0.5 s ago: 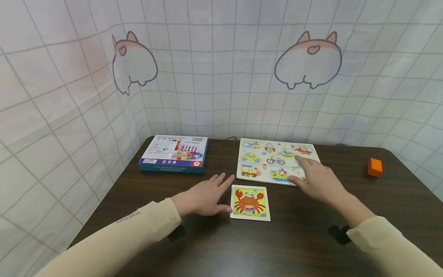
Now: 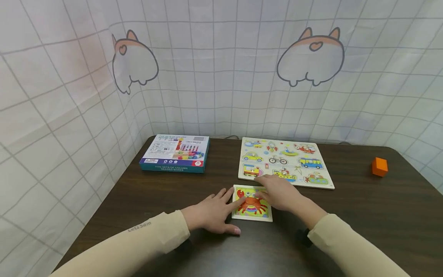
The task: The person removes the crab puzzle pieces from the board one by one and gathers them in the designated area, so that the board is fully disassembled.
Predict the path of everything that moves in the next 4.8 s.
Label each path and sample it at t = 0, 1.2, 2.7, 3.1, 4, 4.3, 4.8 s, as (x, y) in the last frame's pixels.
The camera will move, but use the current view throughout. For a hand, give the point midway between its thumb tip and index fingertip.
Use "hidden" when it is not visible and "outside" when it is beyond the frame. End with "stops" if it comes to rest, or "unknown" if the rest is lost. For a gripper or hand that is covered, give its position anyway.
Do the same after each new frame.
yellow puzzle piece with red crab claw: (241, 193) (240, 193) (240, 192) (249, 184) (283, 195) stops
right hand: (253, 186) (238, 193) (237, 190) (248, 180) (281, 189) (283, 194) (283, 192)

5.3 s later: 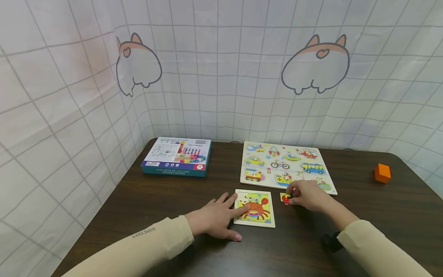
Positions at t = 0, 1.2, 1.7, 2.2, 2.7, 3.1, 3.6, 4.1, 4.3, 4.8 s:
yellow puzzle piece with crab eyes: (254, 198) (252, 195) (252, 195) (251, 195) (252, 195) (253, 196) (278, 193) (302, 198) stops
right hand: (285, 196) (246, 198) (247, 195) (249, 193) (249, 194) (251, 193) (274, 189) (299, 194) stops

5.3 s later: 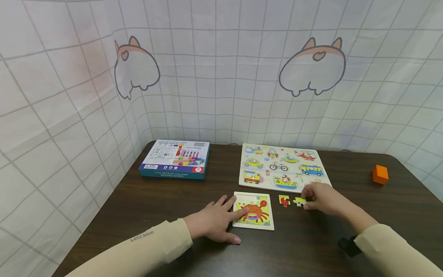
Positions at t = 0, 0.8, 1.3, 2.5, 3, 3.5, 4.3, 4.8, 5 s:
puzzle piece with red claw and blue patch: (263, 202) (263, 202) (263, 202) (263, 202) (263, 202) (263, 199) (272, 197) (310, 200) (320, 202)

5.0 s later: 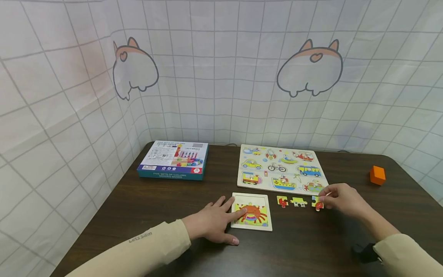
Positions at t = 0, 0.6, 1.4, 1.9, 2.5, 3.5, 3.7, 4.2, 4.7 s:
right hand: (313, 198) (317, 202) (315, 203) (314, 202) (314, 203) (263, 201) (250, 204) (247, 206) (241, 207)

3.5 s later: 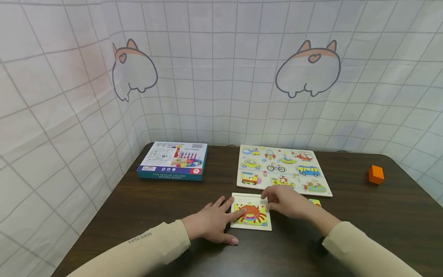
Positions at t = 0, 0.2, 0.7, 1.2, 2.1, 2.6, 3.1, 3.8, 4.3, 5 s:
yellow puzzle piece with orange crab legs: (239, 208) (239, 208) (239, 208) (239, 209) (250, 202) (282, 204) (285, 214) stops
right hand: (262, 201) (249, 204) (247, 206) (241, 207) (251, 198) (281, 201) (283, 208) (284, 214) stops

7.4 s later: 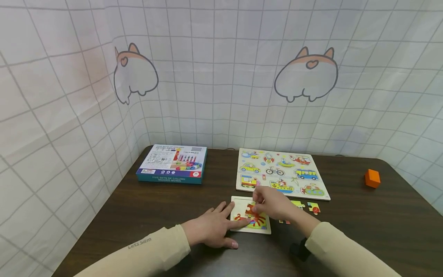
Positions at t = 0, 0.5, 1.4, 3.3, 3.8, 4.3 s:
orange crab body puzzle piece: (252, 210) (270, 206) (303, 220) stops
right hand: (252, 204) (270, 201) (299, 210) (301, 218) stops

